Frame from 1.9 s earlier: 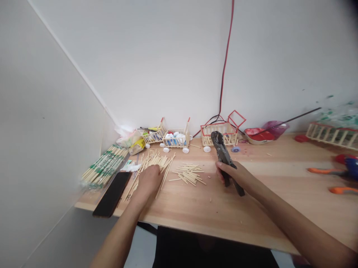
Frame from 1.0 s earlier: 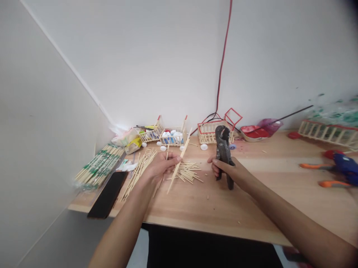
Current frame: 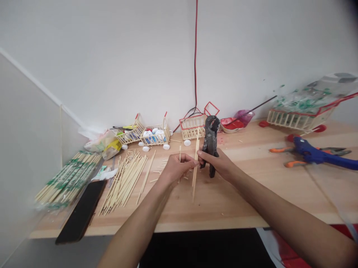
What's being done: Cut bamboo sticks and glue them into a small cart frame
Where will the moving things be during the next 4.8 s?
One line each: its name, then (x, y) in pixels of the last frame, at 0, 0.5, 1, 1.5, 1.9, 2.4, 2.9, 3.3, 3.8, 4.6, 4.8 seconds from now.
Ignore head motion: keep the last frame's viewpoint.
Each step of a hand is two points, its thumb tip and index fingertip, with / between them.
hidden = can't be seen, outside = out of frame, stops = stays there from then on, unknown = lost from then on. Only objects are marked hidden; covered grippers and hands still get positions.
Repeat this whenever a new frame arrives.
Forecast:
black cutting pliers: (210, 141) (221, 137) (228, 134) (240, 132) (231, 133) (224, 135) (225, 134) (216, 136) (208, 140) (207, 139) (213, 144)
short bamboo stick: (180, 161) (160, 153) (156, 153) (153, 154) (151, 154) (194, 170) (194, 170) (194, 171) (192, 170) (195, 173) (201, 168)
bamboo stick: (196, 165) (203, 165) (203, 157) (206, 147) (203, 155) (201, 164) (202, 163) (199, 170) (196, 170) (199, 168) (202, 167)
left hand: (200, 161)/(194, 165) (170, 159)/(166, 164) (144, 167)/(144, 171) (144, 167)/(142, 171) (160, 155)/(160, 155) (207, 168)/(211, 176) (206, 168)/(212, 175) (205, 168)/(209, 173) (205, 165)/(206, 170) (203, 165)/(207, 170) (205, 168)/(209, 173)
right hand: (197, 152)/(201, 159) (207, 143)/(209, 147) (211, 139)/(213, 143) (219, 135)/(221, 139) (212, 139)/(213, 143) (206, 148)/(207, 152) (207, 147)/(206, 150) (202, 149)/(203, 153) (196, 154)/(202, 160) (199, 154)/(205, 157) (201, 154)/(204, 155)

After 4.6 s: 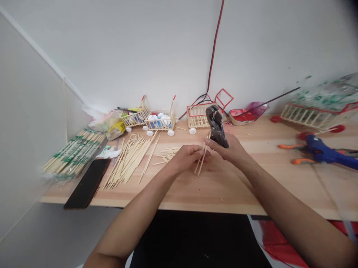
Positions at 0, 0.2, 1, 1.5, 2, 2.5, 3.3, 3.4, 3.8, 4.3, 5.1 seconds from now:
black cutting pliers: (216, 127) (222, 132) (213, 143) (217, 129) (221, 126) (210, 141) (209, 141) (209, 142) (207, 141) (202, 141) (201, 140)
short bamboo stick: (200, 159) (205, 155) (201, 152) (203, 151) (191, 146) hidden hidden hidden hidden hidden hidden
bamboo stick: (204, 155) (207, 154) (203, 151) (205, 150) (194, 138) (186, 129) (192, 136) (192, 136) (192, 136) (189, 138) (187, 139)
left hand: (209, 151)/(211, 157) (210, 155)/(214, 160) (204, 150)/(204, 158) (208, 150)/(209, 157) (197, 142)/(198, 148) (182, 139)/(184, 149) (183, 146)/(184, 151) (182, 147)/(184, 151) (178, 150)/(183, 151) stops
right hand: (205, 141)/(211, 145) (208, 141)/(210, 143) (208, 147)/(210, 148) (206, 140)/(211, 147) (210, 133)/(212, 144) (204, 143)/(204, 152) (204, 144)/(211, 155) (204, 144)/(212, 156) (205, 145)/(210, 155) (200, 144)/(212, 158) (199, 144)/(213, 157)

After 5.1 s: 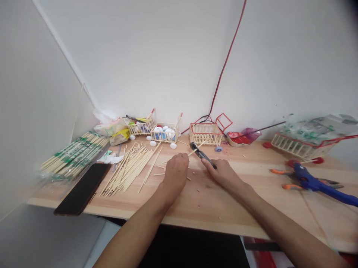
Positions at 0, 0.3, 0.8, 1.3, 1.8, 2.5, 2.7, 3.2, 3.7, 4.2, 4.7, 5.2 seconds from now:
black cutting pliers: (204, 156) (204, 154) (205, 154) (203, 156) (210, 154) (226, 147) (228, 147) (231, 144) (215, 153) stops
bamboo stick: (190, 153) (184, 151) (156, 151) (151, 154) (175, 147) (205, 152) (209, 155) (201, 155) (206, 164) stops
bamboo stick: hidden hidden hidden hidden (169, 156) (211, 148) (217, 152) (204, 152) (208, 163) stops
left hand: (181, 162)/(185, 164) (178, 155)/(180, 159) (151, 167)/(150, 170) (144, 169)/(144, 172) (175, 156)/(175, 159) (213, 157)/(212, 161) (216, 160)/(213, 166) (209, 156)/(206, 161) (214, 162)/(209, 171) (211, 164)/(211, 170) (207, 167)/(208, 169) (209, 167)/(208, 171)
right hand: (202, 160)/(213, 174) (205, 159)/(213, 173) (208, 157)/(210, 173) (206, 160)/(210, 175) (209, 156)/(209, 169) (217, 152)/(214, 159) (217, 155)/(214, 157) (218, 151)/(213, 149) (209, 157)/(211, 161) (210, 158)/(213, 164) stops

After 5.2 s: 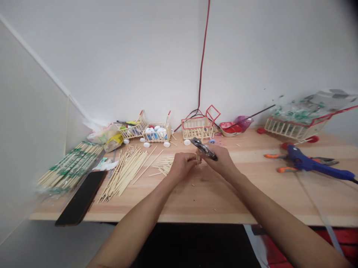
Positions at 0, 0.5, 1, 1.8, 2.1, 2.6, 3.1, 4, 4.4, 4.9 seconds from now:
black cutting pliers: (204, 150) (214, 139) (224, 136) (213, 140) (211, 140) (212, 146) (206, 151) (202, 151) (199, 151) (195, 150)
bamboo stick: (198, 158) (201, 160) (210, 152) (201, 159) (199, 153) (182, 148) (185, 150) (185, 152) (184, 152) (181, 152)
bamboo stick: (200, 158) (203, 154) (212, 147) (203, 154) (201, 148) (186, 140) (190, 143) (189, 148) (187, 149) (184, 150)
left hand: (200, 161)/(200, 166) (206, 163)/(208, 161) (210, 169)/(205, 156) (208, 155)/(205, 160) (203, 156)/(203, 165) (184, 152)/(185, 161) (184, 157)/(185, 166) (178, 161)/(179, 168) (176, 161)/(178, 164) (172, 162)/(175, 165)
right hand: (201, 153)/(201, 157) (202, 148)/(206, 154) (211, 142)/(214, 146) (201, 148)/(206, 156) (201, 148)/(206, 156) (207, 149)/(209, 159) (201, 151)/(206, 164) (200, 154)/(212, 166) (198, 154)/(209, 166) (193, 153)/(204, 166)

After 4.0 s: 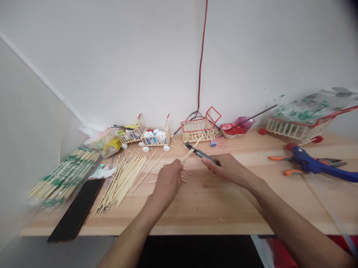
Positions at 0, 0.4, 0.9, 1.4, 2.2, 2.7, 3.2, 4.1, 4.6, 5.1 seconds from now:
black cutting pliers: (204, 156) (201, 155) (196, 155) (205, 150) (207, 149) (212, 145) (215, 143) (220, 139) (250, 131) (197, 188)
bamboo stick: (186, 156) (185, 157) (182, 156) (166, 152) (144, 165) (199, 160) (200, 167) (196, 162) (193, 158) (191, 157)
bamboo stick: (190, 152) (188, 154) (184, 154) (167, 152) hidden hidden hidden hidden hidden hidden
bamboo stick: (147, 173) (147, 173) (147, 173) (148, 170) (150, 165) (203, 166) (203, 163) (200, 153) (213, 159) (194, 157)
left hand: (179, 167)/(180, 174) (177, 167)/(179, 169) (173, 168)/(176, 170) (161, 159)/(167, 161) (137, 180)/(139, 183) (211, 170)/(198, 173) (208, 166)/(210, 173) (205, 165)/(206, 169) (202, 162)/(202, 165) (200, 161)/(198, 168)
right hand: (202, 159)/(215, 171) (200, 158)/(211, 171) (195, 158)/(206, 171) (204, 146)/(207, 163) (207, 146)/(207, 162) (202, 154)/(203, 157) unknown

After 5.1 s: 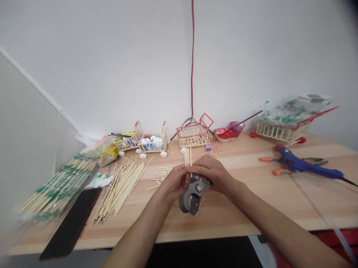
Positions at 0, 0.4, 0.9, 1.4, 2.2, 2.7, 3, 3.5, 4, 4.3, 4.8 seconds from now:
black cutting pliers: (195, 192) (192, 189) (203, 157) (202, 161) (206, 157) (208, 155) (207, 159) (207, 157) (207, 149) (209, 153) (201, 163)
bamboo stick: (188, 162) (180, 158) (195, 167) (196, 168) (197, 168) (198, 169) (198, 168) (198, 168) (195, 167) (182, 167) (175, 173)
bamboo stick: (191, 162) (194, 165) (198, 169) (199, 170) (199, 168) (200, 168) (200, 167) (199, 165) (198, 163) (185, 159) (179, 168)
left hand: (196, 166)/(195, 172) (188, 160)/(187, 170) (201, 166)/(202, 178) (200, 173)/(205, 177) (201, 174)/(205, 177) (200, 173)/(205, 174) (199, 171)/(203, 174) (200, 173)/(204, 173) (203, 173)/(203, 176) (190, 174)/(189, 173) (183, 181)/(180, 187)
right hand: (197, 177)/(188, 172) (197, 180)/(186, 175) (196, 162)/(201, 166) (197, 164)/(201, 168) (198, 163)/(197, 164) (199, 162)/(199, 164) (198, 164)/(198, 166) (198, 163)/(198, 166) (200, 158)/(201, 161) (203, 157)/(205, 165) (197, 166)/(202, 176)

